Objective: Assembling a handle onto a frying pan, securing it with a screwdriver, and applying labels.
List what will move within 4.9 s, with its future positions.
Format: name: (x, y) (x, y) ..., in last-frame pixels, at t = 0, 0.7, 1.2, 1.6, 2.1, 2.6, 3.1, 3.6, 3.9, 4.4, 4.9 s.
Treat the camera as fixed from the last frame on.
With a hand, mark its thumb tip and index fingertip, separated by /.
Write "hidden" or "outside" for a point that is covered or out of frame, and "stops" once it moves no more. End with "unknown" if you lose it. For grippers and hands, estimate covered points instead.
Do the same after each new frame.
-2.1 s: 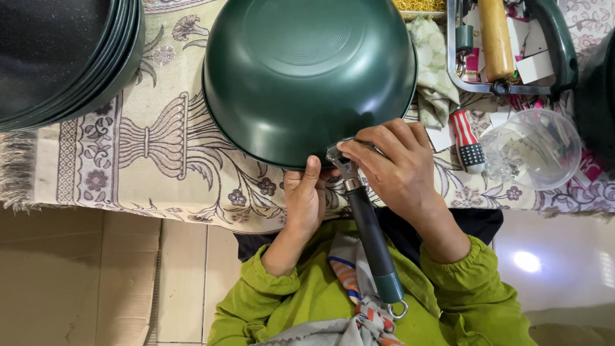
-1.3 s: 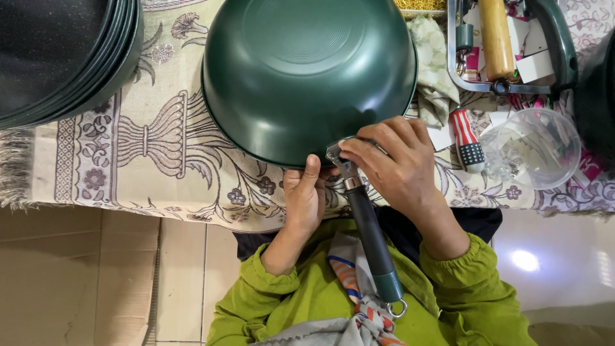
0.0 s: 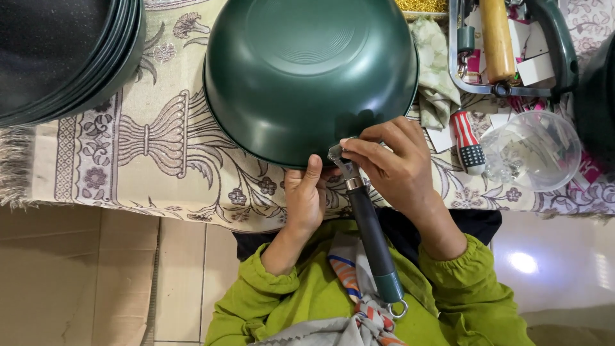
right hand: (344, 147)/(343, 144) (343, 147)/(347, 143) (336, 152)/(342, 144) (342, 147)/(344, 140) (345, 160)/(350, 142) (353, 151)/(354, 141) (355, 150)/(346, 144) (350, 148)/(354, 141) stops

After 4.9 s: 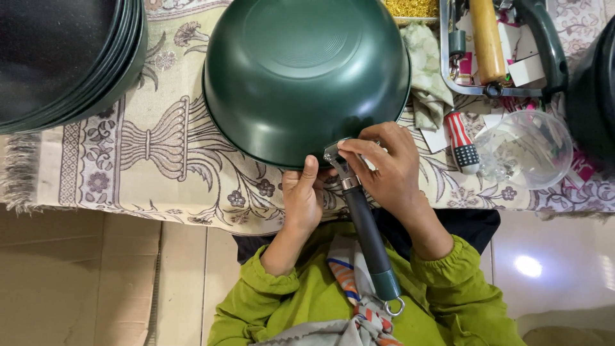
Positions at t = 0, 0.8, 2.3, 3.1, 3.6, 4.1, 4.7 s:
green frying pan with dark handle: (306, 79) (315, 73) (287, 110) (334, 123) (353, 120) (327, 120) (295, 138)
American flag pattern screwdriver: (460, 137) (460, 137) (460, 137) (460, 137) (460, 137) (457, 122) (469, 133)
left hand: (311, 157)/(315, 143) (299, 173)/(301, 161) (252, 205)/(217, 184) (260, 177)/(239, 163) (247, 110)/(239, 94) (217, 120)/(218, 113) (153, 168)/(162, 138)
right hand: (344, 145)/(342, 144) (359, 148)/(371, 116) (330, 239)/(335, 196) (496, 165)/(509, 151) (484, 151)/(496, 142) (463, 140)/(471, 119) (475, 147)/(486, 126)

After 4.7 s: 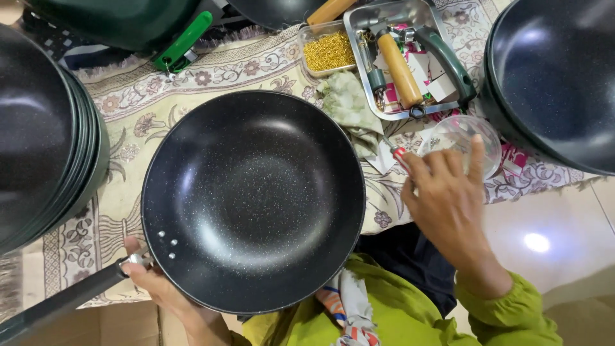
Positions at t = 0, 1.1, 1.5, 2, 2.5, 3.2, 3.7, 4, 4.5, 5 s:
green frying pan with dark handle: (253, 203) (311, 173) (305, 175) (314, 171) (321, 169) (326, 168) (323, 169) (323, 170) (325, 169) (331, 169)
American flag pattern screwdriver: (404, 160) (281, 168) (271, 169) (279, 161) (285, 168) (285, 161) (284, 161) (287, 154) (281, 155) (286, 160)
left hand: (124, 269)/(130, 237) (196, 208)/(192, 190) (193, 207)/(194, 187) (203, 198)/(206, 178) (207, 195)/(208, 176) (208, 191)/(203, 173) (208, 191)/(203, 174) (207, 192)/(205, 176) (206, 191)/(203, 175) (208, 197)/(205, 184)
right hand: (408, 173)/(411, 154) (292, 181)/(280, 161) (280, 182)/(269, 163) (289, 171)/(286, 147) (311, 177)/(297, 153) (307, 174)/(311, 146) (304, 174)/(308, 146) (305, 158)/(309, 138) (301, 164)/(304, 139) (305, 170)/(306, 144)

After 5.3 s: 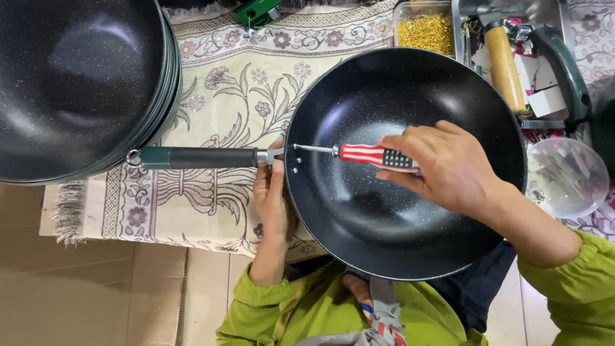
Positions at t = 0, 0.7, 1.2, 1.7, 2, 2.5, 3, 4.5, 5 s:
American flag pattern screwdriver: (364, 155) (374, 157) (369, 162) (372, 159) (374, 156) (374, 153) (376, 152) (374, 156) (376, 160)
left hand: (274, 159)/(272, 142) (277, 157)/(274, 141) (276, 159)/(274, 143) (280, 164)/(275, 144) (280, 163)/(275, 142) (274, 160)/(272, 144) (274, 161)/(272, 143) (274, 161)/(274, 146) (277, 164)/(278, 153)
right hand: (381, 172)/(383, 143) (390, 169)/(393, 142) (387, 175)/(389, 146) (403, 179)/(409, 146) (402, 156)/(399, 141) (403, 157)/(404, 134) (408, 157)/(404, 132) (402, 174)/(405, 141) (403, 164)/(406, 142)

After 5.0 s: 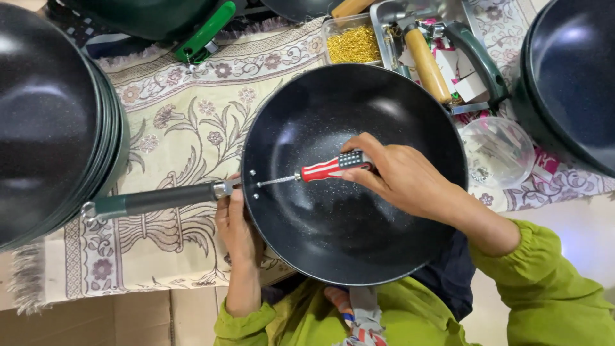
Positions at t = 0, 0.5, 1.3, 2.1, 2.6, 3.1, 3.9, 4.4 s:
right hand: (346, 170)/(346, 148) (345, 176)/(349, 150) (346, 187)/(342, 152) (346, 179)/(346, 157) (344, 178)/(345, 157) (352, 192)/(346, 158) (348, 177)/(350, 152) (348, 178)/(349, 152)

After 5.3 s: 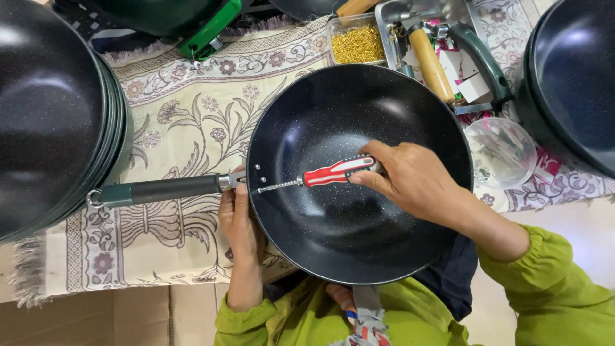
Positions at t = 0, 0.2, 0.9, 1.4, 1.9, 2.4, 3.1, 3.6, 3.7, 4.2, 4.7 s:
green frying pan with dark handle: (359, 176) (359, 174) (360, 174) (360, 173) (360, 173) (360, 173) (360, 173) (360, 174) (360, 175) (357, 174) (345, 168)
American flag pattern screwdriver: (327, 175) (324, 175) (328, 172) (328, 173) (328, 174) (328, 176) (327, 176) (326, 169) (326, 172) (330, 180) (386, 136)
left hand: (238, 183)/(237, 168) (237, 183)/(237, 168) (237, 184)/(238, 169) (237, 183)/(237, 169) (238, 184)/(237, 169) (237, 183)/(237, 168) (237, 183)/(237, 168) (237, 183)/(237, 168) (237, 183)/(237, 168) (237, 183)/(236, 169) (236, 204)/(221, 196)
right hand: (354, 176)/(361, 155) (357, 182)/(355, 149) (356, 171)/(362, 154) (357, 178)/(360, 152) (351, 181)/(352, 155) (355, 182)/(357, 157) (357, 186)/(355, 156) (346, 180)/(346, 145) (347, 185)/(344, 147) (344, 182)/(359, 176) (404, 150)/(407, 130)

